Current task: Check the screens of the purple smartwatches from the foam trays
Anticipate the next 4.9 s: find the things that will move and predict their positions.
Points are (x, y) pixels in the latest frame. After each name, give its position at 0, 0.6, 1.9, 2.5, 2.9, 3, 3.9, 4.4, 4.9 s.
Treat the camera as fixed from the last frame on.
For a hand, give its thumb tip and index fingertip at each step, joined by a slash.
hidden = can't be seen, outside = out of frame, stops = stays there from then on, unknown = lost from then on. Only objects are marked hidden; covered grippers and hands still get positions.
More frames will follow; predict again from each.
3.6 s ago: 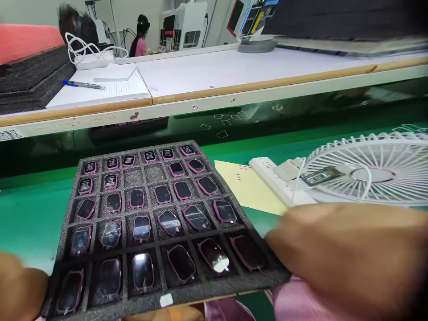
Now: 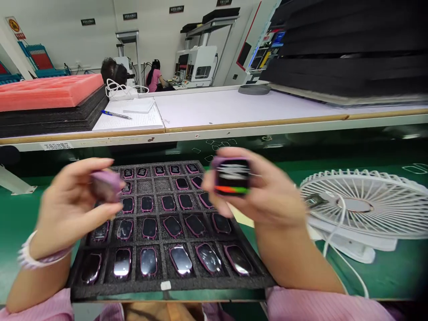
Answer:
purple smartwatch: (107, 185) (143, 159) (147, 129) (137, 98) (137, 93) (138, 89) (147, 117) (153, 129) (152, 128)
purple smartwatch: (231, 176) (160, 157) (164, 127) (155, 100) (155, 94) (157, 90) (171, 120) (176, 129) (176, 128)
left hand: (134, 201)/(125, 161) (150, 169)/(146, 144) (145, 135)/(147, 114) (139, 111)/(136, 84) (144, 105)/(136, 76) (145, 102)/(136, 73) (162, 134)/(151, 101) (161, 142)/(154, 113) (164, 137)/(153, 113)
right hand: (205, 183)/(188, 150) (160, 170)/(154, 148) (160, 134)/(157, 121) (154, 80)/(150, 92) (154, 77)/(150, 83) (154, 88)/(151, 79) (175, 138)/(163, 108) (177, 139)/(167, 118) (177, 135)/(167, 116)

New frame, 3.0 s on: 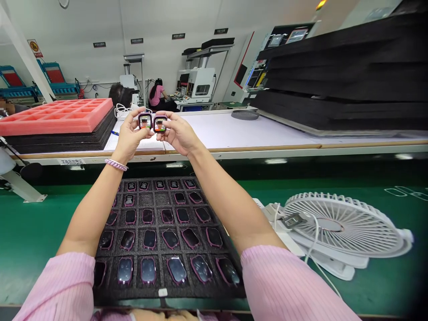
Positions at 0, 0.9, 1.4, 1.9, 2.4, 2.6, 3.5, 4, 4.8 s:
purple smartwatch: (145, 121) (153, 150) (157, 157) (156, 157) (157, 159) (156, 159) (145, 158) (147, 174) (149, 185)
purple smartwatch: (160, 124) (172, 153) (176, 160) (176, 160) (175, 161) (174, 161) (195, 155) (176, 173) (162, 187)
left hand: (151, 132)/(144, 109) (164, 164)/(157, 137) (163, 168)/(158, 145) (166, 165)/(157, 145) (162, 163)/(157, 147) (164, 164)/(157, 147) (141, 166)/(142, 144) unknown
right hand: (158, 123)/(156, 115) (174, 167)/(165, 142) (175, 168)/(168, 149) (176, 165)/(168, 148) (174, 164)/(168, 150) (173, 164)/(167, 150) (198, 152)/(186, 142) unknown

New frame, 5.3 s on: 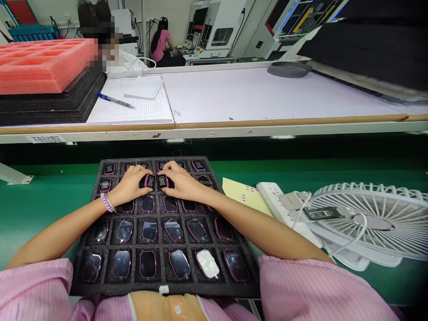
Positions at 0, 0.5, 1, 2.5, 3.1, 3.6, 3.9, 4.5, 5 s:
purple smartwatch: (186, 185) (186, 185) (187, 176) (140, 172) (143, 173) (141, 173) (140, 174) (141, 174) (145, 174)
purple smartwatch: (205, 180) (205, 181) (202, 181) (169, 178) (170, 183) (171, 182) (172, 186) (173, 186) (166, 190)
left hand: (150, 189)/(152, 175) (178, 182)/(175, 178) (190, 183)/(187, 178) (150, 178)/(149, 159) (152, 179)/(149, 161) stops
right hand: (163, 189)/(156, 176) (201, 172)/(205, 175) (199, 183)/(197, 182) (175, 180)/(163, 163) (178, 187)/(163, 167) (178, 188)/(164, 167) (178, 191)/(163, 170) (181, 191)/(164, 170) (175, 192)/(164, 171)

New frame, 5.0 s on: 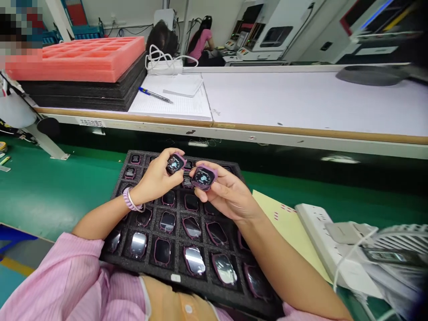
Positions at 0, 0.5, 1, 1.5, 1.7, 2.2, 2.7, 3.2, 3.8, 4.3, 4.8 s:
purple smartwatch: (175, 164) (176, 164) (175, 162) (172, 155) (163, 157) (192, 152) (202, 117) (203, 118) (204, 115) (207, 120) (206, 119)
purple smartwatch: (204, 177) (202, 179) (203, 178) (198, 175) (194, 170) (220, 160) (229, 123) (229, 122) (234, 122) stops
left hand: (180, 172)/(183, 155) (181, 173)/(183, 158) (182, 170)/(183, 160) (179, 160)/(176, 155) (167, 148)/(164, 153) (193, 146)/(197, 135) (201, 119)/(206, 92) (207, 121)/(207, 96) (213, 128)/(209, 95) (205, 120)/(211, 97) (206, 122)/(212, 97)
right hand: (210, 183)/(197, 164) (209, 185)/(196, 167) (208, 184)/(195, 168) (202, 178)/(193, 164) (198, 164)/(192, 163) (233, 148)/(214, 145) (248, 102)/(221, 104) (226, 126)/(220, 106) (222, 132)/(225, 104) (234, 117)/(226, 106) (231, 120)/(225, 105)

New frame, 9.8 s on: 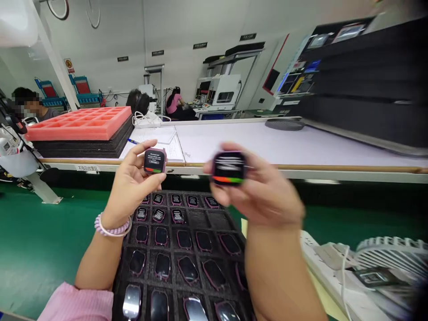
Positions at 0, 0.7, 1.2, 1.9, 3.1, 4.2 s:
purple smartwatch: (154, 161) (171, 163) (173, 164) (186, 131) (174, 126) (171, 159)
purple smartwatch: (229, 169) (194, 164) (193, 164) (221, 133) (207, 130) (193, 161)
left hand: (170, 175)/(154, 143) (174, 170)/(170, 148) (173, 168)/(174, 149) (184, 137)/(189, 108) (186, 145)/(178, 104) (187, 166)/(173, 144)
right hand: (225, 160)/(202, 152) (189, 173)/(187, 153) (186, 170)/(186, 153) (242, 101)/(211, 116) (204, 150)/(200, 112) (194, 166)/(188, 147)

